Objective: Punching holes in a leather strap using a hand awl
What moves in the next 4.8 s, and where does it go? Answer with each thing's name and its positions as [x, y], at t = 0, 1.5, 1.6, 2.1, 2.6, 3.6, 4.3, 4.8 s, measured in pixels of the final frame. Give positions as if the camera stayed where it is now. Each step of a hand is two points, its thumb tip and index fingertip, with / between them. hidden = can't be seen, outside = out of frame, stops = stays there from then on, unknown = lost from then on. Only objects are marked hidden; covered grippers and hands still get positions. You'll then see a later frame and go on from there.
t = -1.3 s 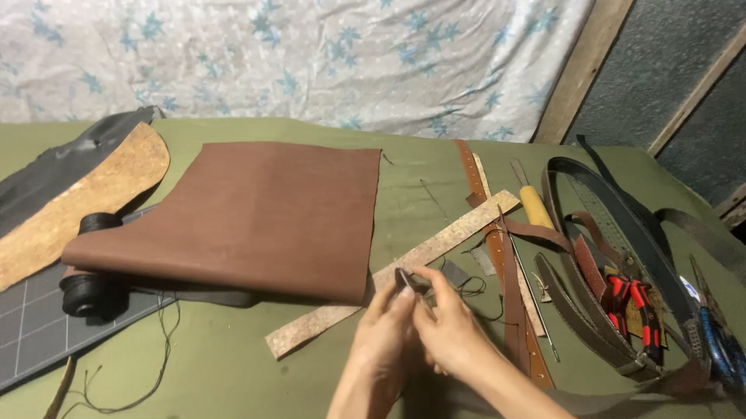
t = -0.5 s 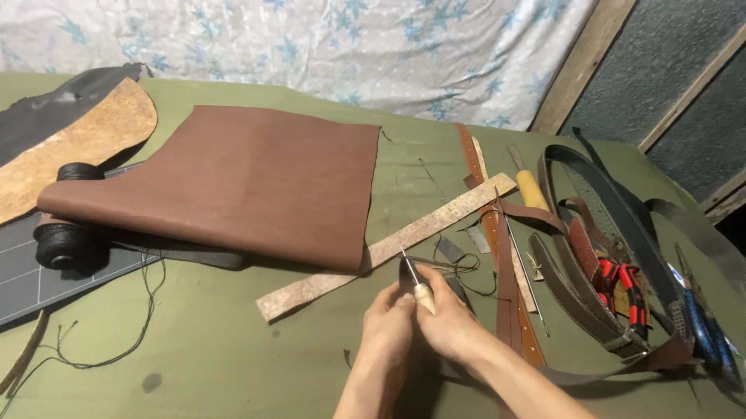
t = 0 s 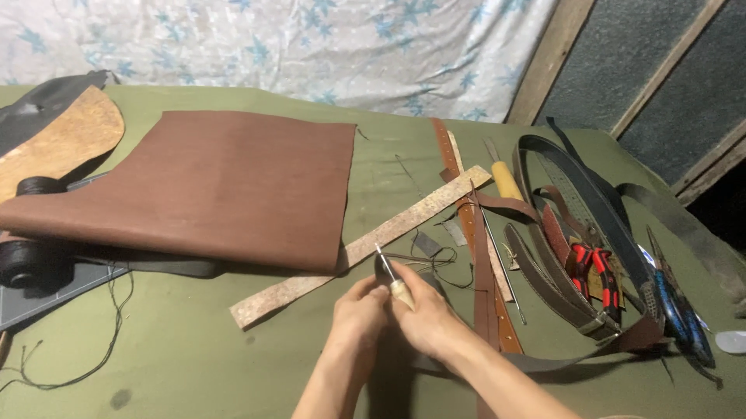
wooden-handled awl: [400, 290] [418, 316] [420, 314] [408, 287] [411, 289] [459, 308] [453, 270] [480, 220]
long dark brown leather strap: [385, 268] [390, 275] [392, 275] [393, 277] [393, 276] [418, 271] [426, 257] [432, 233]
left hand: [384, 291]/[388, 274] [396, 276]/[394, 269] [395, 276]/[394, 270] [394, 284]/[399, 281] [397, 282]/[397, 281] [405, 274]/[406, 269] [425, 261]/[424, 254] [414, 225]/[411, 216]
right hand: [397, 298]/[389, 262] [409, 280]/[411, 263] [409, 281]/[411, 267] [408, 292]/[402, 266] [414, 298]/[408, 281] [454, 294]/[413, 284] [436, 270]/[437, 231] [447, 214]/[452, 215]

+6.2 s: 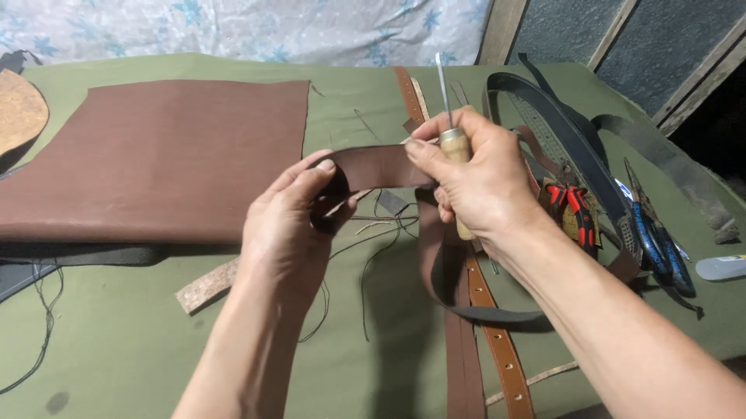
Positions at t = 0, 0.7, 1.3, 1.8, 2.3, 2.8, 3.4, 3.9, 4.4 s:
wooden-handled awl: [455, 144] [441, 185] [444, 254] [411, 224] [378, 271] [385, 243] [392, 233] [372, 233] [381, 231]
long dark brown leather strap: [382, 166] [348, 199] [369, 269] [359, 264] [326, 265] [329, 264] [322, 259] [314, 257] [326, 260]
left hand: [333, 164]/[332, 157] [260, 193]/[257, 189] [298, 267]/[299, 268] [295, 269]/[294, 268] [260, 272]/[255, 270] [253, 270]/[249, 270] [244, 268]/[236, 271] [276, 282]/[259, 257] [262, 248]/[269, 243]
right hand: [408, 144]/[420, 137] [405, 196]/[410, 184] [426, 269]/[429, 259] [396, 237]/[398, 212] [374, 278]/[370, 239] [361, 253]/[383, 265] [363, 248]/[374, 247] [344, 248]/[352, 250] [350, 242]/[358, 247]

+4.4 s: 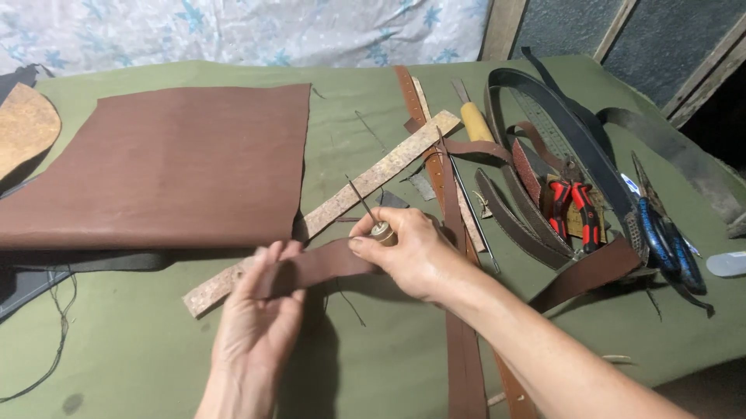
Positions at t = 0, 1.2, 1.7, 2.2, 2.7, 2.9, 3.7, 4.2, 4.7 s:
wooden-handled awl: [382, 232] [381, 238] [399, 229] [372, 304] [353, 304] [348, 302] [348, 313] [350, 327] [346, 321]
long dark brown leather strap: [329, 262] [331, 257] [343, 258] [332, 268] [326, 271] [323, 272] stops
left hand: [266, 252]/[273, 245] [314, 257]/[293, 240] [313, 258]/[289, 265] [316, 264]/[304, 255] [312, 269]/[306, 273] [311, 272]/[306, 269] [311, 273]/[308, 271] [311, 274]/[313, 267] [305, 274]/[316, 268]
right hand: [351, 244]/[359, 248] [350, 249]/[355, 250] [380, 233]/[373, 229] [345, 300]/[350, 267] [333, 297]/[342, 261] [334, 296]/[336, 263] [336, 298]/[341, 261] [333, 295]/[330, 263] [335, 285]/[355, 249]

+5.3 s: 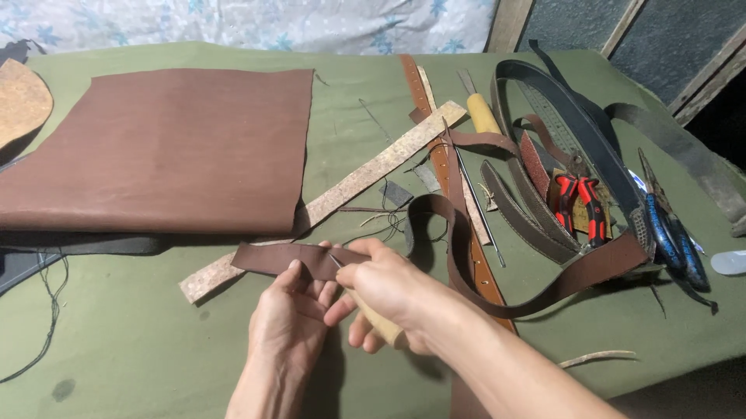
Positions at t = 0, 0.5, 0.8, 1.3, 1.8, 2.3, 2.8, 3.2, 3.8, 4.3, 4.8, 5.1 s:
wooden-handled awl: [365, 307] [359, 306] [359, 308] [365, 283] [345, 278] [350, 285] [360, 296] [367, 311] [365, 309] [359, 309] [360, 301] [361, 298]
long dark brown leather strap: [321, 261] [318, 261] [321, 261] [319, 259] [316, 258] [318, 257] [313, 262] [307, 272] [305, 277] [306, 278] [312, 275] [344, 276]
left hand: [298, 263]/[322, 248] [292, 262]/[326, 249] [299, 261]/[325, 249] [299, 262]/[319, 254] [298, 261]/[320, 250] [290, 256]/[314, 245] [258, 248]/[279, 231] [223, 255]/[242, 237] [225, 254]/[241, 243] [225, 255]/[242, 244] [266, 256]/[272, 214] [327, 269]/[327, 257]
right hand: [346, 277]/[337, 263] [339, 278]/[362, 244] [343, 284]/[341, 257] [340, 259]/[329, 262] [331, 276]/[336, 277] [340, 276]/[333, 254] [354, 280]/[341, 262] [347, 282]/[334, 271] [347, 289]/[333, 280] [343, 291]/[331, 278] [351, 288]/[338, 274] [355, 288]/[339, 275]

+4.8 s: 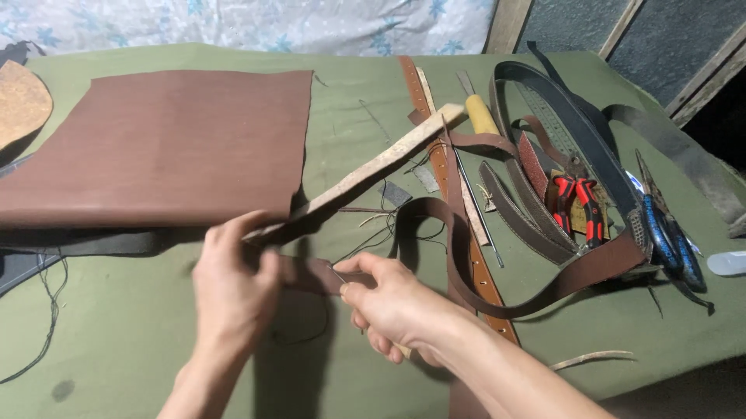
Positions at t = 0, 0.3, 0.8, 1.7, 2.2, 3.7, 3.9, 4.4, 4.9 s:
wooden-handled awl: [359, 301] [360, 298] [344, 289] [329, 292] [334, 299] [336, 306] [342, 302] [342, 305] [337, 301]
long dark brown leather strap: [311, 275] [343, 276] [336, 275] [330, 280] [317, 270] [311, 254] [309, 252] [314, 257] [340, 282]
left hand: [265, 256]/[271, 214] [326, 269]/[326, 257] [314, 261]/[316, 257] [310, 272]/[309, 268] [303, 269]/[305, 270] [308, 261]/[312, 257] [309, 251]/[317, 249] [310, 264]/[322, 237] [312, 274]/[333, 265]
right hand: [350, 288]/[337, 274] [354, 288]/[338, 275] [340, 289]/[327, 267] [326, 289]/[319, 270] [322, 297]/[312, 275] [317, 270]/[313, 257] [323, 265]/[319, 256] [327, 272]/[325, 264] [327, 292]/[328, 274]

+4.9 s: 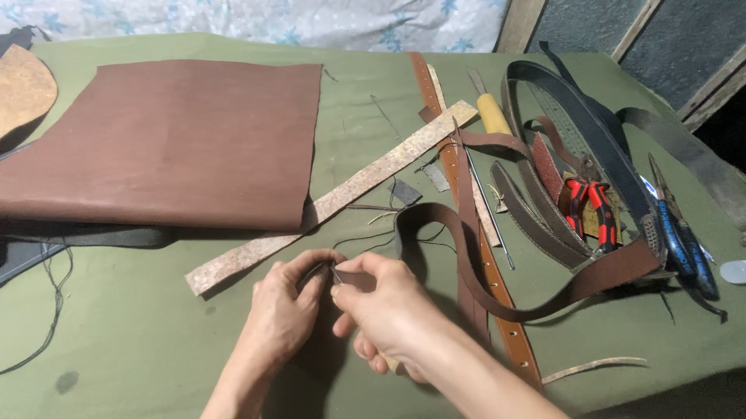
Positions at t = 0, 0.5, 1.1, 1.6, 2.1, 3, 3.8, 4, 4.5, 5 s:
wooden-handled awl: [347, 299] [359, 275] [361, 298] [369, 291] [356, 285] [350, 269] [328, 262] [338, 274] [340, 276] [342, 279]
long dark brown leather strap: [350, 279] [362, 266] [357, 262] [336, 261] [327, 261] [321, 255] [317, 263] [317, 262] [316, 262] [315, 253]
left hand: [321, 271]/[342, 262] [342, 256]/[361, 250] [334, 252]/[353, 257] [327, 254]/[342, 263] [321, 257]/[337, 261] [324, 256]/[338, 234] [313, 266]/[335, 253] [314, 261]/[332, 256] [317, 265]/[336, 262] [318, 254]/[324, 240]
right hand: [338, 290]/[338, 271] [361, 276]/[355, 257] [354, 269]/[341, 259] [344, 258]/[338, 264] [333, 258]/[330, 271] [342, 277]/[339, 256] [334, 263]/[323, 271] [330, 265]/[329, 271] [335, 264]/[318, 271] [333, 283]/[326, 263]

